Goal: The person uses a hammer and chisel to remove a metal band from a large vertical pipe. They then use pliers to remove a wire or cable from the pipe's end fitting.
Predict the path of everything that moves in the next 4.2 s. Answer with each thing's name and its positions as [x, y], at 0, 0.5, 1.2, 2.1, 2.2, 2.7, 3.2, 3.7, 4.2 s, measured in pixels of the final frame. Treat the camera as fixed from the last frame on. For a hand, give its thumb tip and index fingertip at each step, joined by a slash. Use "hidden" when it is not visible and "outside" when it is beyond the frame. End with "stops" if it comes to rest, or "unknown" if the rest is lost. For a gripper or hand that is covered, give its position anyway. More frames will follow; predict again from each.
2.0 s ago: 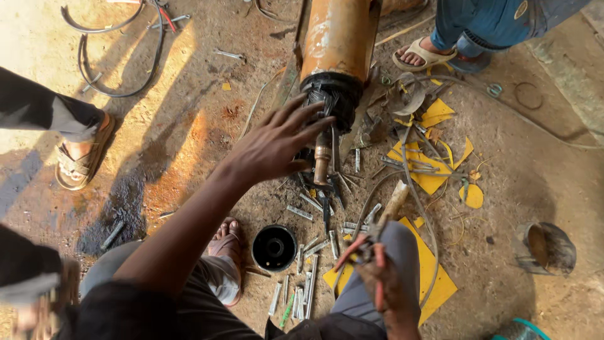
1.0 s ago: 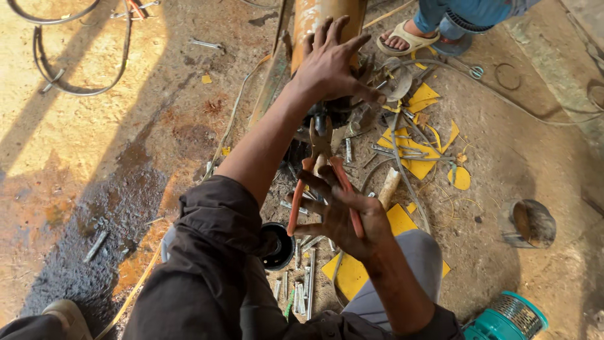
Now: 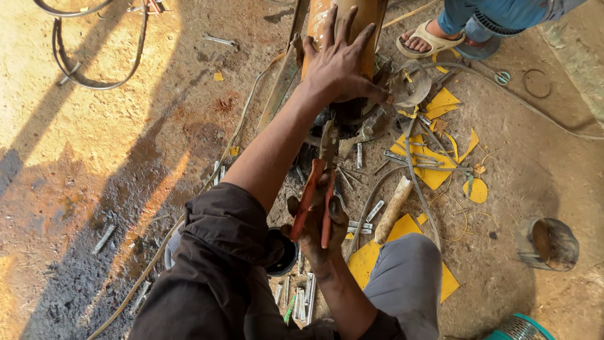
red-handled pliers: [323, 176] [328, 178] [347, 183] [372, 182] [378, 167] [377, 137] [369, 139] [366, 145] [378, 141]
short gray motor lead cable: hidden hidden hidden [377, 133] [378, 134] [377, 170] stops
left hand: [382, 107]/[370, 22] [379, 104]/[370, 25] [376, 102]/[369, 31] [339, 126]/[331, 132] [337, 120]/[335, 127] [335, 121]/[333, 131] [333, 136]/[324, 140] [309, 115]/[313, 130] [299, 117]/[302, 125]
right hand: [335, 201]/[324, 177] [347, 188]/[315, 177] [343, 199]/[334, 200] [370, 209]/[368, 183] [375, 197]/[371, 175] [390, 170]/[386, 147] [386, 159]/[363, 149] [380, 155]/[363, 146] [383, 156]/[393, 144]

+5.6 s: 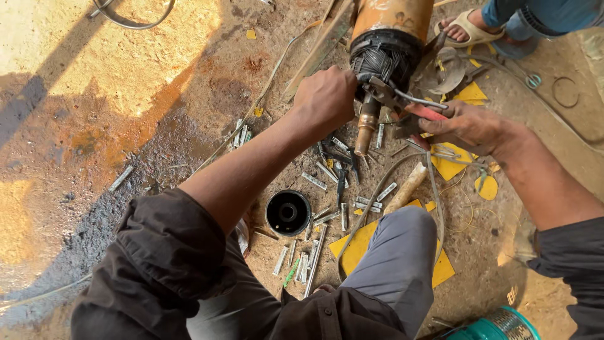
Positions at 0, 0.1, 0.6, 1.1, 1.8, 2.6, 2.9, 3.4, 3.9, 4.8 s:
red-handled pliers: [406, 111] [406, 111] [421, 127] [412, 119] [417, 106] [416, 172] [394, 151] [417, 131] [405, 131] [384, 183]
left hand: [337, 94]/[337, 101] [337, 91]/[339, 99] [423, 105]/[435, 83] [428, 90]/[439, 9] [419, 91]/[432, 11] [424, 79]/[423, 36] [424, 74]/[416, 52] [436, 72]/[419, 32] [429, 79]/[419, 5] [364, 99]/[373, 63]
right hand: [422, 136]/[408, 125] [422, 144]/[407, 128] [415, 150]/[412, 140] [424, 143]/[409, 138] [429, 129]/[443, 128] [409, 193]/[406, 183] [388, 172]/[386, 155] [431, 169]/[431, 151] [416, 154]/[402, 145] [377, 214]/[374, 197]

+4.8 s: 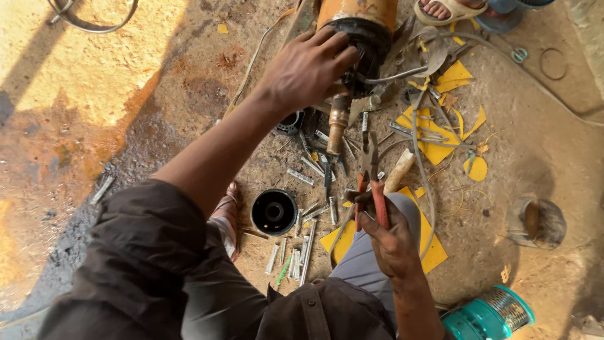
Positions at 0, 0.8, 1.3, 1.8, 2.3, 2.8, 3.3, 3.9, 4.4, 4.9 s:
red-handled pliers: [370, 181] [369, 125] [382, 114] [393, 119] [391, 111] [394, 109] [389, 159] [371, 198] [368, 196] [366, 197]
left hand: [347, 92]/[355, 54] [342, 67]/[355, 50] [344, 82]/[338, 32] [342, 77]/[335, 56] [343, 76]/[326, 75] [345, 79]/[334, 69] [346, 85]/[337, 64] [359, 72]/[354, 70] [362, 57]/[354, 67] [367, 53]/[357, 59]
right hand: [363, 215]/[360, 196] [391, 148]/[359, 129] [409, 136]/[376, 116] [405, 139]/[391, 121] [425, 125]/[390, 111] [405, 132]/[395, 120] [387, 175]/[396, 177] [358, 214]/[362, 197] [355, 216]/[358, 201] [354, 217]/[356, 204]

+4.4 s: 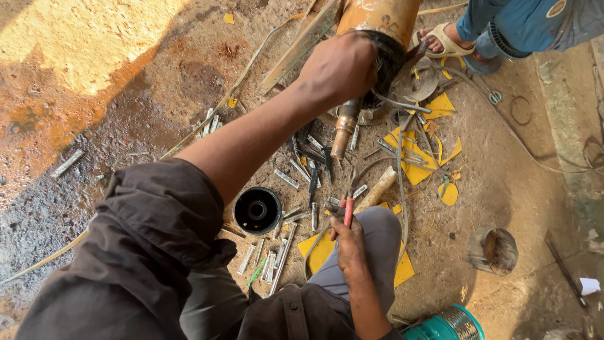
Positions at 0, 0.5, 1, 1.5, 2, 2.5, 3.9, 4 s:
red-handled pliers: [348, 201] [346, 202] [447, 149] [406, 100] [406, 124] [381, 116] [387, 129] [390, 116]
left hand: [367, 63]/[357, 71] [372, 58]/[361, 62] [374, 76]/[379, 66] [378, 79]/[362, 61] [366, 78]/[358, 62] [363, 82]/[357, 65] [352, 80]/[342, 77] [356, 72]/[348, 66]
right hand: [333, 220]/[337, 204] [332, 220]/[335, 207] [443, 201]/[461, 158] [403, 144]/[413, 108] [390, 148]/[397, 134] [362, 128]/[367, 127] [364, 173]/[366, 169] [370, 164]/[375, 151]

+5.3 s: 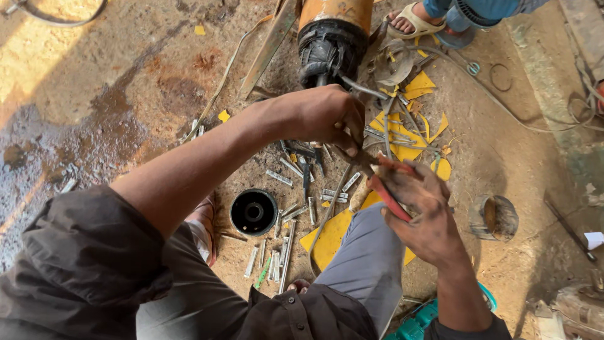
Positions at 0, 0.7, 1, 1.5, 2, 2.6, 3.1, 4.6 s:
red-handled pliers: [379, 178] [367, 213] [412, 135] [386, 98] [384, 94] [380, 93] [371, 123] [364, 164]
left hand: [355, 155]/[361, 151] [330, 180]/[339, 179] [303, 39]/[300, 39] [341, 55]/[328, 49] [351, 58]/[340, 50] [354, 59]/[345, 56] [356, 52]/[338, 47] [336, 81]/[362, 50]
right hand: [384, 216]/[376, 182] [386, 257]/[374, 227] [423, 165]/[402, 145] [394, 141]/[391, 111] [385, 139]/[385, 106] [385, 105]/[404, 79] [377, 135]/[407, 117] [356, 196]/[364, 167]

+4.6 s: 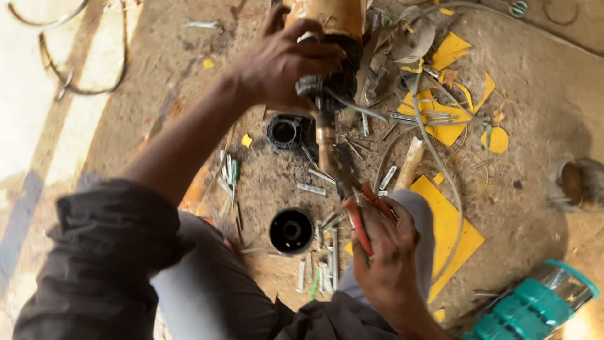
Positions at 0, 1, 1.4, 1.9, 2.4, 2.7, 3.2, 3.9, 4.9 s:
red-handled pliers: [355, 197] [309, 133] [338, 167] [312, 202] [399, 294] [361, 272] [287, 188] [322, 163] [335, 152]
left hand: [317, 111]/[336, 73] [306, 138]/[344, 59] [345, 40]/outside outside outside outside [320, 106]/[383, 52] [325, 108]/[389, 48] [332, 111]/[387, 57]
right hand: [353, 231]/[353, 202] [291, 185]/[319, 145] [311, 188]/[326, 188] [283, 228]/[302, 210] [377, 309]/[390, 308] [338, 284]/[346, 281] [271, 220]/[286, 200] [314, 200]/[317, 170] [352, 186]/[378, 170]

